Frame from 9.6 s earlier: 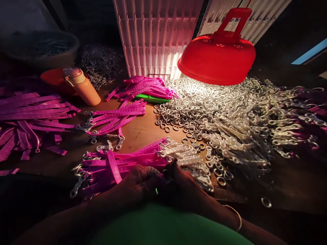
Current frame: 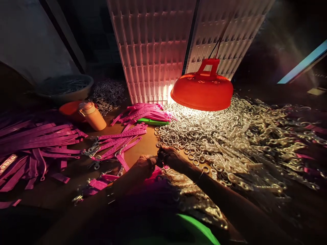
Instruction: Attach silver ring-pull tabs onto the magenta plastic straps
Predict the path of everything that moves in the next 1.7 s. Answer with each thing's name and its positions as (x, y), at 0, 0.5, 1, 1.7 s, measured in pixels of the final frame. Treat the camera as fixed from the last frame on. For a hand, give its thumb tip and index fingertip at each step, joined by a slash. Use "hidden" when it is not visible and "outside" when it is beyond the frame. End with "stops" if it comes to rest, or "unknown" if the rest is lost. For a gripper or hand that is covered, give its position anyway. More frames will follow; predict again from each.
magenta plastic strap: (155, 167) (155, 165) (154, 200) (154, 197)
silver ring-pull tab: (159, 160) (160, 176) (161, 202) (153, 192)
left hand: (161, 158)/(156, 163) (155, 157)/(147, 167) (161, 199)/(156, 224) (160, 195)/(158, 209)
right hand: (159, 155)/(161, 159) (159, 174)/(153, 164) unknown

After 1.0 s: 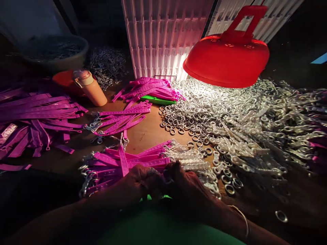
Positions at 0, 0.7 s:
silver ring-pull tab: (167, 177) (157, 167)
left hand: (168, 175)/(161, 195) (166, 171)/(162, 182)

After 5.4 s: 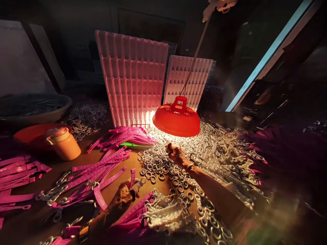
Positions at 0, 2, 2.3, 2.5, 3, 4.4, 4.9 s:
magenta plastic strap: hidden hidden (130, 181) (133, 176) (129, 185) (139, 243) outside
silver ring-pull tab: hidden hidden (132, 174) (137, 173) (136, 179) outside outside
right hand: (168, 149)/(167, 152) (147, 151)/(148, 153) unknown

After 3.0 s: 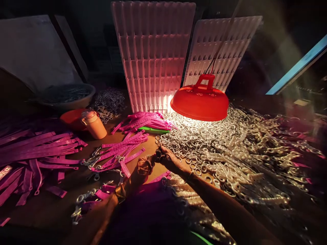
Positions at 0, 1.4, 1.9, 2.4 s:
magenta plastic strap: (150, 161) (160, 204) (161, 221) (164, 232)
silver ring-pull tab: (155, 157) (166, 209) (167, 224) hidden
left hand: (154, 159)/(151, 165) (167, 206)/(162, 217) (165, 207)/(154, 228) (164, 225)/outside

